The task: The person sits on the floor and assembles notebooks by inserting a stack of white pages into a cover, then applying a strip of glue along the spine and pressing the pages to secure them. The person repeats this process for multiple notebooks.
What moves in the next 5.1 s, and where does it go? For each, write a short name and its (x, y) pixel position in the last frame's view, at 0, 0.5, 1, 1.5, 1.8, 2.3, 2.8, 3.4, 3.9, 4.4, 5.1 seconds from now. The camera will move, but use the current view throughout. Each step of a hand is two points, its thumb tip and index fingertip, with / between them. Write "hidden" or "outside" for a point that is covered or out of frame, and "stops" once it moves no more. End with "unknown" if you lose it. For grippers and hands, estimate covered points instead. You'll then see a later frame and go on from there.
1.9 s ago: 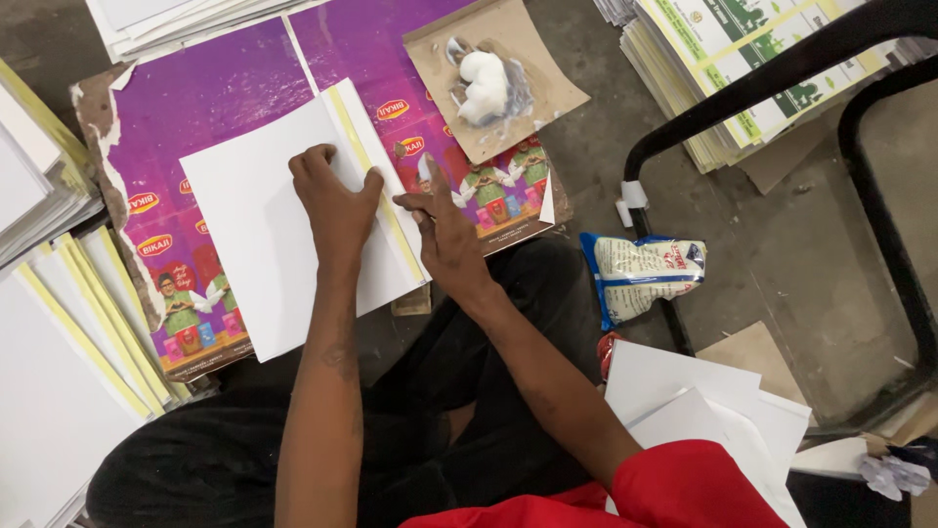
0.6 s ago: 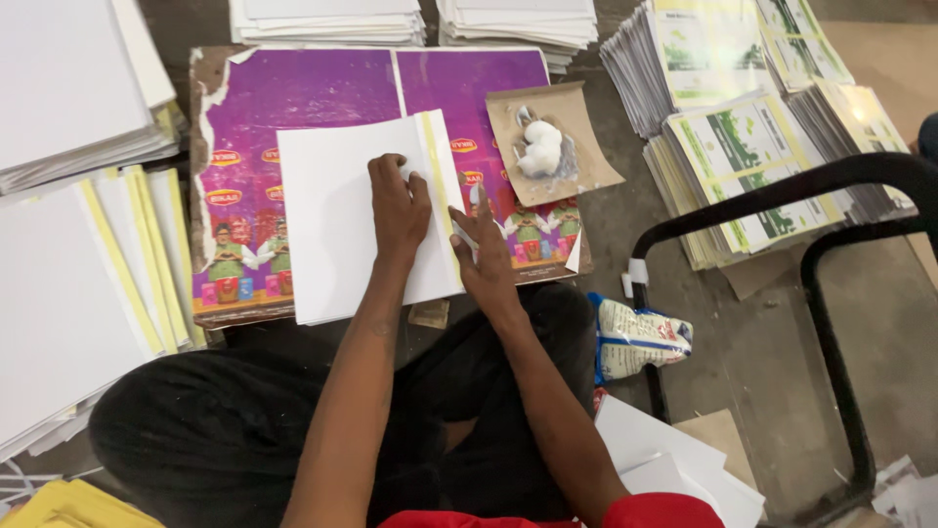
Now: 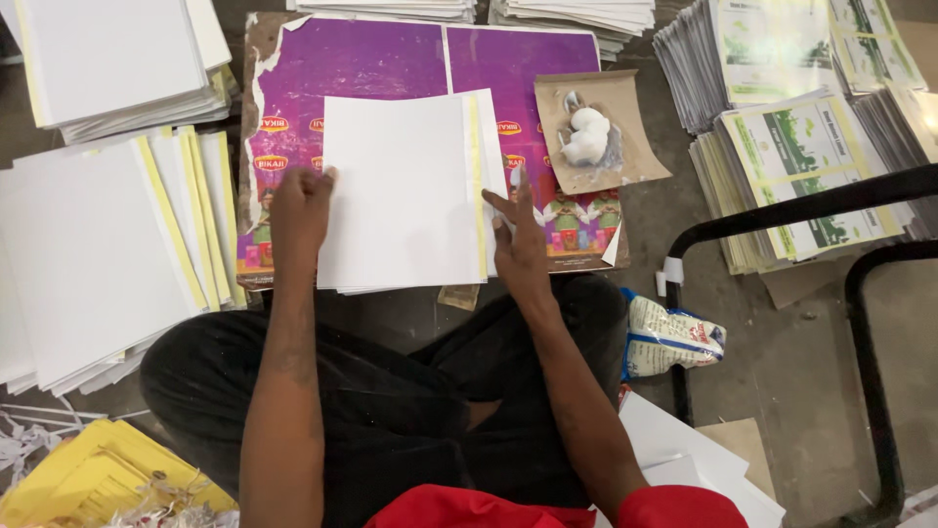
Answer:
white folded paper booklet with yellow spine strip: (410, 191) (266, 195) (93, 257) (180, 243) stops
left hand: (329, 179)/(314, 178) (183, 193)/(155, 186) (52, 241)/(24, 240) (462, 157)/(460, 145) (474, 159)/(474, 153) (473, 164)/(473, 155) (467, 167)/(467, 150) (462, 171)/(465, 153) (468, 169)/(466, 158) (473, 169)/(465, 156) (497, 175)/(475, 161)
right hand: (498, 219)/(527, 168) (502, 217)/(536, 172) (511, 212)/(545, 174) (549, 211)/(551, 181) (555, 206)/(549, 178) (521, 113)/(506, 91) (512, 133)/(492, 119) (530, 261)/(504, 232) (536, 253)/(548, 201) (500, 218)/(517, 172) (516, 211)/(530, 182)

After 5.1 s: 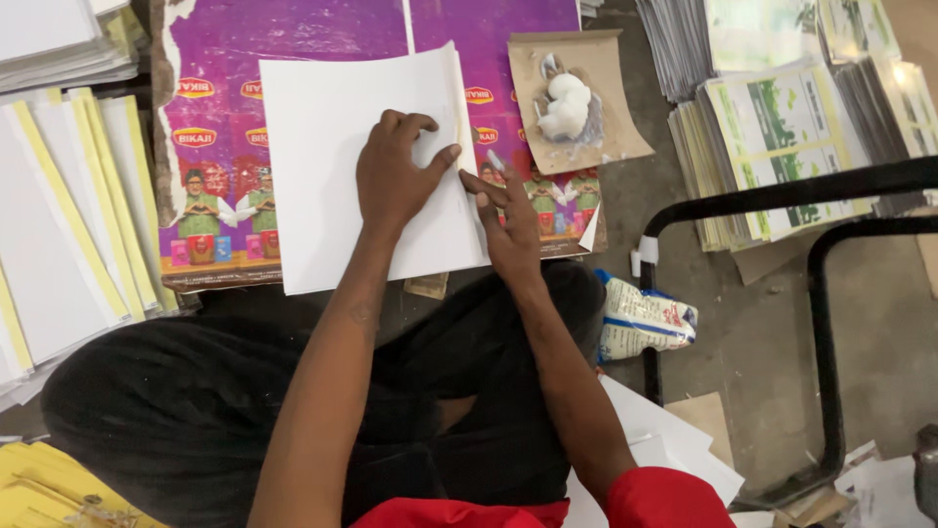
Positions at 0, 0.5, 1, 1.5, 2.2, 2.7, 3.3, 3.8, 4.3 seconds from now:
left hand: (459, 152)/(433, 134) (461, 154)/(432, 143) (451, 156)/(433, 160) (450, 156)/(418, 129) (445, 155)/(439, 139) (446, 159)/(438, 147) (430, 152)/(438, 143) (323, 158)/(259, 129) (287, 181)/(257, 173)
right hand: (481, 193)/(495, 159) (463, 197)/(494, 146) (469, 194)/(502, 144) (452, 148)/(490, 85) (441, 77)/(460, 10) (459, 198)/(495, 127) (473, 259)/(461, 215) (465, 248)/(495, 184) (481, 232)/(518, 192)

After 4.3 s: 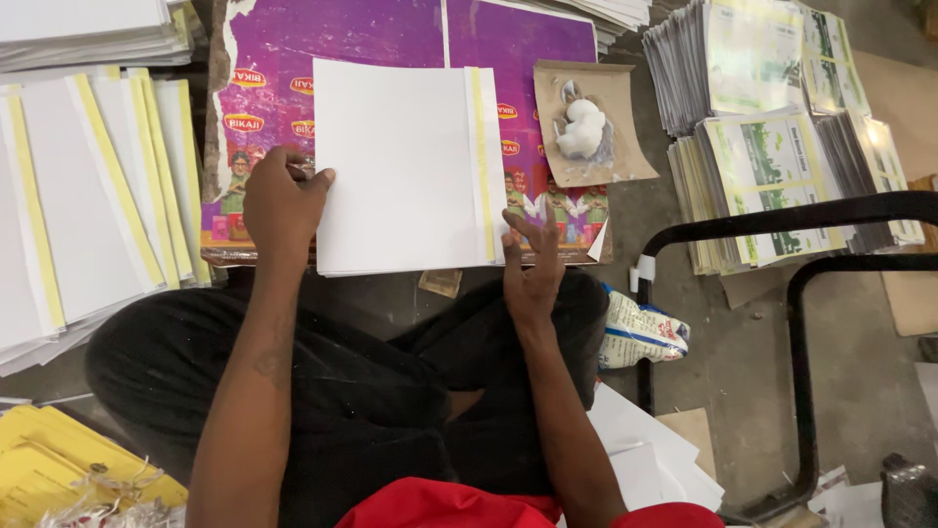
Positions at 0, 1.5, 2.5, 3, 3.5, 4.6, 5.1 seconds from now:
white folded paper booklet with yellow spine strip: (406, 169) outside (108, 152) hidden hidden hidden hidden
left hand: (332, 176)/(306, 167) outside (181, 182)/(119, 136) (545, 362)/(562, 353) (539, 398)/(555, 386) (552, 400)/(563, 367) (545, 391)/(562, 355)
right hand: (507, 233)/(544, 198) (504, 234)/(538, 207) (578, 263)/(621, 243) (577, 279)/(623, 257) (628, 284)/(658, 269) outside outside

